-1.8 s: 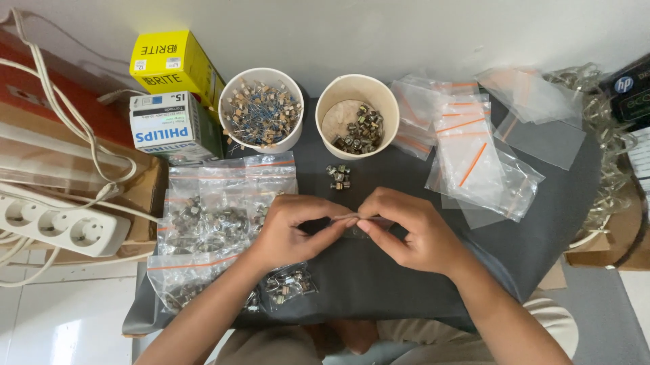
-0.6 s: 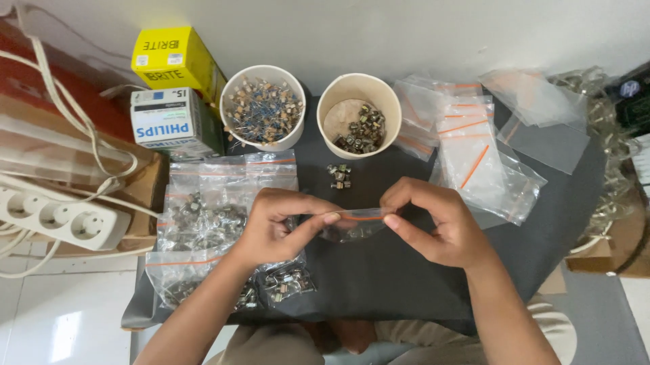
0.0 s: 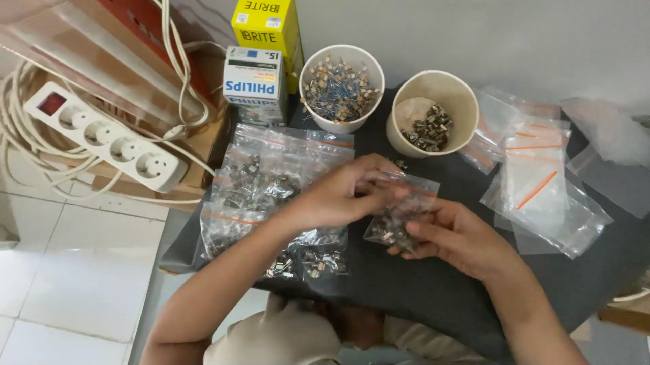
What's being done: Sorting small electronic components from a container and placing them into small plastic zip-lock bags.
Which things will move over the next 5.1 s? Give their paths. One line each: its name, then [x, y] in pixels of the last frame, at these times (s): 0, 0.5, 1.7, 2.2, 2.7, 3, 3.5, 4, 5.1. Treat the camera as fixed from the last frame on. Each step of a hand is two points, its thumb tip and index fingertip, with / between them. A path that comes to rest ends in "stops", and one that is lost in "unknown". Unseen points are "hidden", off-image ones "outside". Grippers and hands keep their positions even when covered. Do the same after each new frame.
filled clear zip-lock bag with orange seal: [401, 212] [315, 190] [280, 201] [285, 209] [283, 189] stops
cream paper cup: [434, 114] [434, 114] [434, 114] [434, 114] [434, 114] [434, 114] [436, 111] [440, 100] [450, 103]
heap of small metal components: [428, 128] [428, 128] [428, 128] [428, 128] [428, 128] [428, 128] [435, 127] [431, 99] hidden
left hand: [399, 193]/[401, 174] [310, 207]/[311, 145] [276, 194]/[280, 158] [284, 193]/[285, 156] [335, 205]/[343, 170] [391, 209]/[394, 164] [434, 133]/[388, 100] [423, 126]/[416, 56] [413, 135]/[431, 75]
right hand: [408, 229]/[391, 212] [328, 231]/[327, 182] [270, 236]/[279, 182] [277, 231]/[280, 182] [348, 241]/[337, 203] [408, 210]/[404, 186] [482, 113]/[495, 87] [479, 116]/[474, 101] [424, 129]/[443, 109]

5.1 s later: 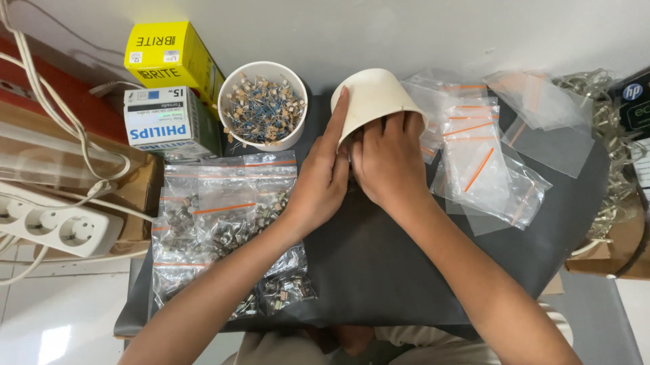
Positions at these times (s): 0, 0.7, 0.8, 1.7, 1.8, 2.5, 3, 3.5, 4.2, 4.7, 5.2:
cream paper cup: [374, 107] [376, 113] [375, 112] [373, 114] [374, 114] [369, 112] [367, 112] [370, 116] [362, 108] [368, 105] [358, 101]
heap of small metal components: hidden hidden hidden hidden hidden [351, 182] [353, 179] [352, 177] [365, 183] stops
left hand: [344, 148]/[344, 86] [342, 143]/[348, 81] [341, 142]/[347, 82] [338, 149]/[343, 88] [336, 146]/[341, 87] [332, 144]/[331, 85] [329, 154]/[330, 97] [327, 153]/[327, 94] [321, 144]/[307, 87] [319, 139]/[309, 100] [363, 182]/[346, 157]
right hand: [358, 135]/[373, 112] [357, 136]/[365, 114] [351, 136]/[358, 112] [346, 139]/[351, 134] [343, 137]/[353, 138] [362, 163]/[350, 150] [371, 152]/[357, 124] [372, 158]/[343, 133] [393, 158]/[388, 157] [390, 149]/[384, 135] [396, 135]/[412, 115]

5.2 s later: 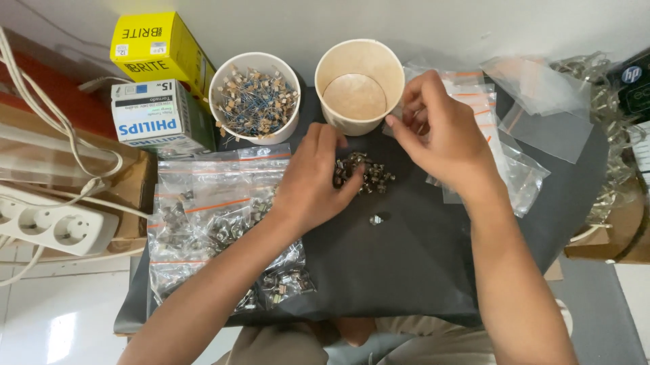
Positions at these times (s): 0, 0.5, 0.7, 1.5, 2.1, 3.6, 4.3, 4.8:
left hand: [360, 172]/[342, 147] [355, 193]/[363, 144] [354, 193]/[360, 150] [351, 192]/[354, 160] [352, 193]/[349, 164] [346, 196]/[345, 172] [346, 198]/[354, 166] [349, 195]/[358, 150]
right hand: [392, 123]/[409, 103] [392, 191]/[383, 163] [385, 189]/[374, 150] [381, 154]/[370, 161] [382, 158]/[388, 175] [390, 192]/[379, 166] [387, 238]/[378, 157] [382, 228]/[383, 166]

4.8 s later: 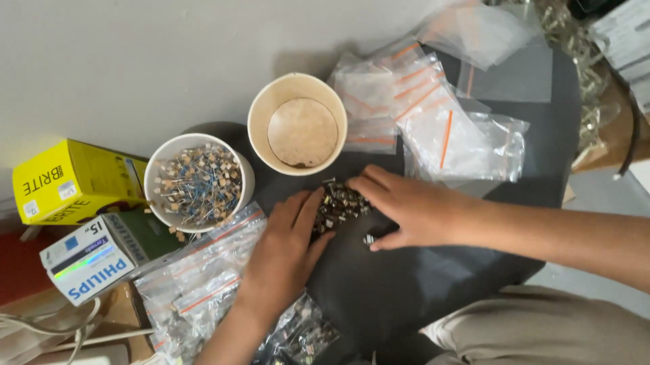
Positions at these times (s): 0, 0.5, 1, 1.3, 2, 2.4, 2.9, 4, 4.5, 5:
small silver metal component: [369, 239] [369, 239] [369, 239] [364, 235] [376, 297] stops
left hand: [332, 234]/[322, 188] [327, 237]/[317, 190] [319, 240]/[313, 194] stops
right hand: [377, 250]/[355, 189] [363, 248]/[350, 190] [370, 245]/[363, 202] [364, 245]/[359, 227] [363, 261]/[354, 247] [367, 226]/[363, 218] [367, 293]/[359, 290] [375, 244]/[369, 236] [374, 223]/[369, 212] [373, 202]/[370, 190]

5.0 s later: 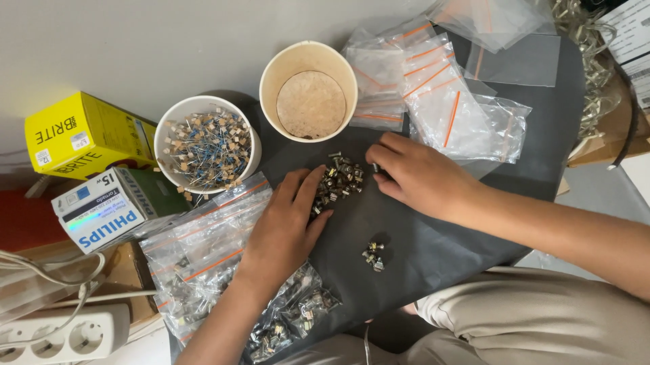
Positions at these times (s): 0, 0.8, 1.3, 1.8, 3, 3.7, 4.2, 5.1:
heap of small metal components: [338, 180] [338, 180] [338, 180] [338, 180] [331, 181] [331, 184] [328, 175] [325, 164]
left hand: [327, 211]/[323, 166] [330, 212]/[320, 165] [328, 211]/[321, 166] [327, 212]/[321, 165] [324, 203]/[320, 165] [320, 219]/[310, 171] [321, 194]/[313, 158] [349, 204]/[338, 176]
right hand: [376, 175]/[373, 163] [364, 184]/[361, 166] [386, 170]/[381, 157] [388, 233]/[384, 231] [363, 191]/[354, 180] [355, 201]/[339, 159] [341, 181]/[332, 157] [418, 163]/[414, 154]

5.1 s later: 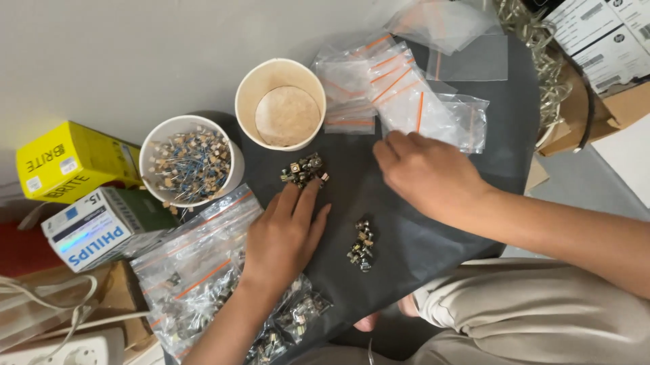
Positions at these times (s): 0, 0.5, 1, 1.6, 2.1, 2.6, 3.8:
clear zip-lock bag with orange seal: [437, 119] [420, 126] [408, 138] [323, 199] [325, 204] [319, 206] [331, 214]
left hand: [330, 206]/[316, 180] [341, 218]/[337, 195] [348, 221]/[334, 182] [350, 224]/[308, 165] [348, 225]/[315, 170] [331, 220]/[317, 171] [334, 225]/[329, 193]
right hand: [391, 161]/[387, 153] [413, 155]/[388, 135] [416, 148]/[431, 153] [335, 223]/[359, 219] [331, 233]/[343, 214] [332, 230]/[328, 217] [380, 221]/[378, 217]

